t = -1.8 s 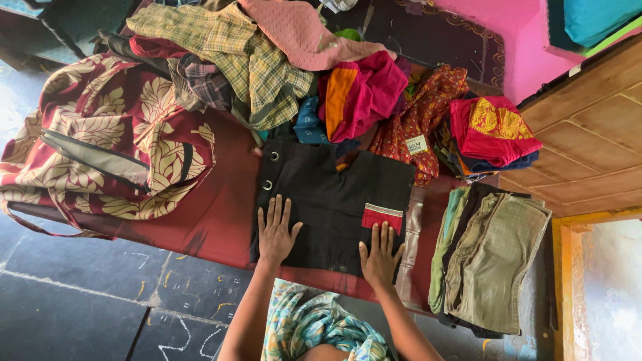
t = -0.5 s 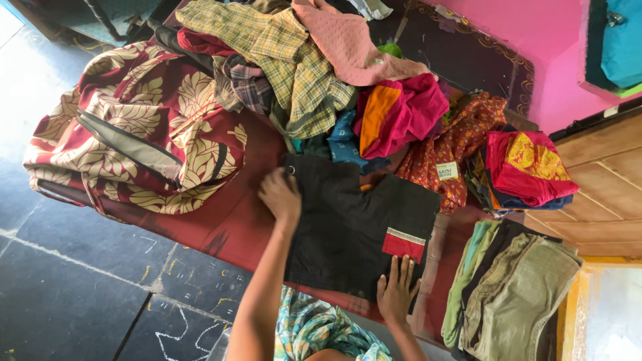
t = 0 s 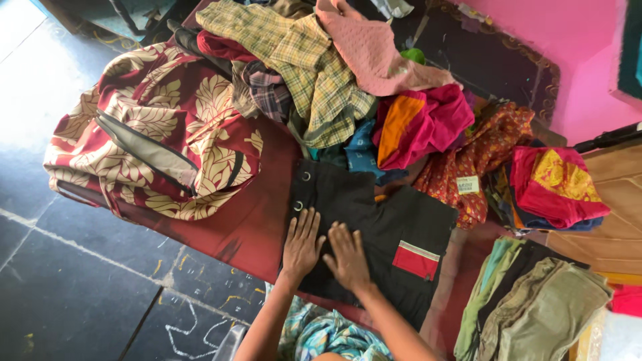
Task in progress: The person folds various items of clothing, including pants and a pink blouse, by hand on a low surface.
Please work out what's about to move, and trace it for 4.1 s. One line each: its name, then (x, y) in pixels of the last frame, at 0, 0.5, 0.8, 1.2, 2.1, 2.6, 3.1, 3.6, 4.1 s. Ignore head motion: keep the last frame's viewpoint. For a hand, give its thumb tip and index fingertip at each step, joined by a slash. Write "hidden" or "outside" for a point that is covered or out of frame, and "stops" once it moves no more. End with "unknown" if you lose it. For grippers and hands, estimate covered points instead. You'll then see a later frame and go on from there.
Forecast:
left hand: (323, 238)/(314, 214) (335, 198)/(331, 176) (335, 195)/(325, 173) (376, 225)/(378, 200) (417, 215)/(415, 187) (377, 273)/(380, 245) (313, 229)/(292, 209) (312, 208)/(296, 203) (333, 197)/(314, 181)
right hand: (324, 256)/(332, 229) (338, 201)/(356, 180) (338, 197)/(361, 180) (374, 225)/(389, 204) (418, 218)/(443, 213) (409, 275)/(431, 261) (404, 282)/(423, 266) (323, 269)/(333, 256) (331, 269)/(339, 274)

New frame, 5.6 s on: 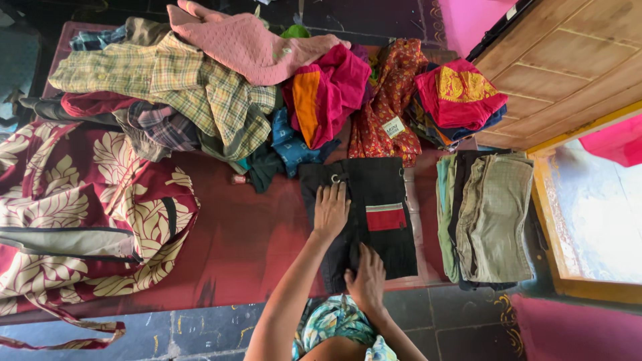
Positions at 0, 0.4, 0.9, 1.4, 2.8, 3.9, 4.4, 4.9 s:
black pants with red pocket: (361, 221) (357, 222) (354, 222) (339, 221) (332, 221) (333, 210) (339, 212) (332, 244)
left hand: (349, 202)/(340, 182) (337, 205)/(324, 176) (382, 212)/(379, 205) (377, 196)/(365, 183) (340, 199)/(314, 169) (338, 247)/(339, 238) (303, 195)/(301, 174) (294, 212)/(287, 195)
right hand: (349, 272)/(363, 246) (311, 280)/(319, 246) (394, 261)/(418, 246) (369, 268)/(372, 238) (322, 253)/(335, 227) (341, 269)/(356, 237) (362, 220)/(362, 202) (389, 228)/(402, 220)

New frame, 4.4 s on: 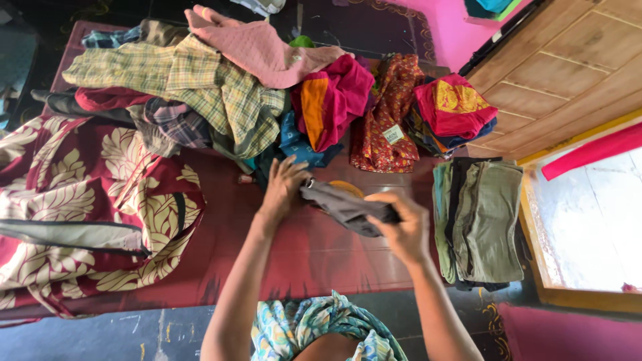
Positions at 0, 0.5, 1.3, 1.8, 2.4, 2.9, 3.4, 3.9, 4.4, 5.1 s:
black pants with red pocket: (349, 209) (337, 244) (330, 243) (350, 256) (361, 259) (483, 234) (467, 225) (490, 224) (496, 220) (496, 220)
left hand: (311, 194)/(310, 174) (301, 212)/(294, 195) (314, 228)/(299, 206) (324, 245)/(306, 232) (369, 239)/(368, 236) (485, 243)/(473, 198) (462, 230)/(433, 215) (478, 174)/(473, 149) (503, 199)/(515, 171) (501, 173)/(480, 153)
right hand: (373, 215)/(373, 197) (391, 228)/(404, 222) (356, 241)/(376, 225) (402, 239)/(432, 238) (382, 269)/(373, 264) (501, 233)/(505, 219) (493, 239)/(499, 234) (495, 254)/(513, 240) (455, 241)/(481, 222) (445, 240)/(475, 221)

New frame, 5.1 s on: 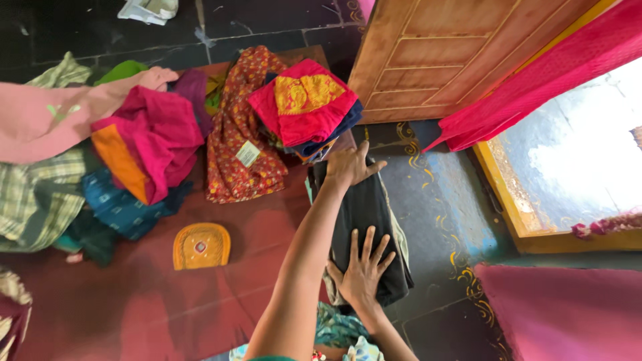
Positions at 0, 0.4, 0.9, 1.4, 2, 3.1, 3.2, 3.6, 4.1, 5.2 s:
small orange embroidered cloth: (201, 246) (201, 246) (201, 246) (210, 244) (216, 233) (215, 163) (199, 159) stops
pink blouse with orange lining: (147, 140) (147, 140) (147, 140) (147, 140) (147, 140) (147, 140) (149, 132) (160, 172) (147, 261) (146, 287)
left hand: (385, 163)/(363, 142) (388, 161)/(361, 135) (236, 249)/(216, 226) (188, 286)/(168, 272) (210, 261)/(203, 241) (210, 171)/(209, 161) (171, 151)/(156, 139) (181, 188)/(173, 176) (73, 296)/(66, 285) (68, 297)/(68, 292)
right hand: (327, 262)/(356, 231) (332, 272)/(356, 242) (336, 276)/(365, 247) (220, 282)/(211, 255) (235, 253)/(216, 239) (222, 138)/(223, 131) (209, 119)/(215, 102) (205, 164)/(200, 149) (247, 221)/(250, 218) (278, 244)/(278, 233)

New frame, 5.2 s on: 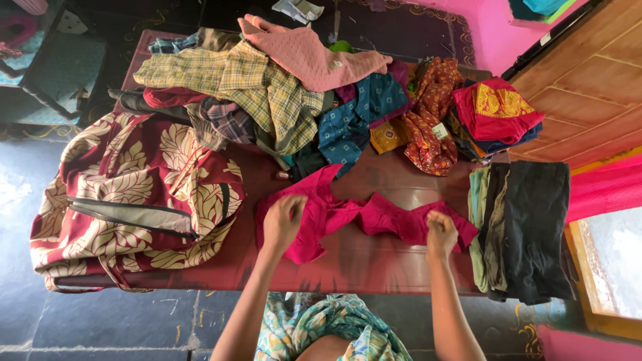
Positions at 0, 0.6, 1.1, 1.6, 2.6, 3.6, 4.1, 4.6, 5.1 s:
pink blouse with orange lining: (351, 216) (359, 226) (353, 230) (385, 169) (350, 193) (364, 206) stops
left hand: (303, 203)/(303, 200) (336, 226)/(335, 225) (335, 213)/(339, 206) (291, 169)/(282, 162) (315, 235)/(305, 216) (337, 210)/(325, 187) (330, 207)/(325, 185) (337, 203)/(324, 180) (330, 204)/(319, 182)
right hand: (430, 219)/(432, 211) (420, 222)/(431, 206) (428, 232)/(440, 223) (510, 205)/(521, 209) (396, 247)/(408, 238) (389, 199)/(408, 181) (316, 215)/(322, 190) (404, 192)/(429, 180) (443, 230)/(457, 221)

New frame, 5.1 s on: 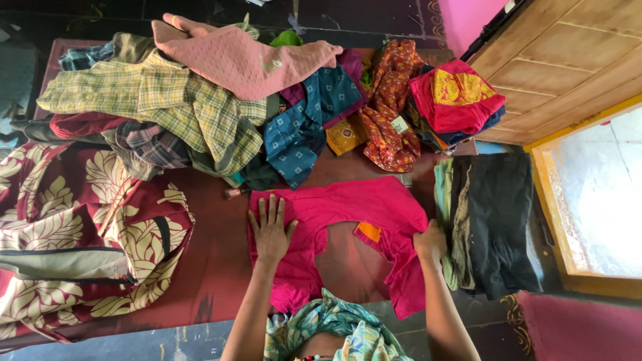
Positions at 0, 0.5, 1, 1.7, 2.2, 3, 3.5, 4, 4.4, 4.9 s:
pink blouse with orange lining: (339, 216) (335, 222) (332, 230) (339, 221) (350, 219) (354, 162) (343, 232) (339, 241) stops
left hand: (296, 220)/(281, 199) (340, 211)/(337, 199) (350, 217)/(344, 209) (268, 203)/(253, 199) (274, 193)/(266, 193) (238, 178)/(242, 180) (252, 266)/(257, 265) (303, 245)/(295, 233) (318, 277)/(322, 264) (323, 265)/(319, 249)
right hand: (418, 231)/(431, 220) (370, 245)/(364, 235) (359, 263)/(357, 245) (413, 201)/(418, 213) (436, 199)/(441, 198) (472, 196)/(470, 188) (418, 272)/(414, 267) (351, 250)/(353, 234) (392, 241)/(394, 238) (362, 274)/(357, 268)

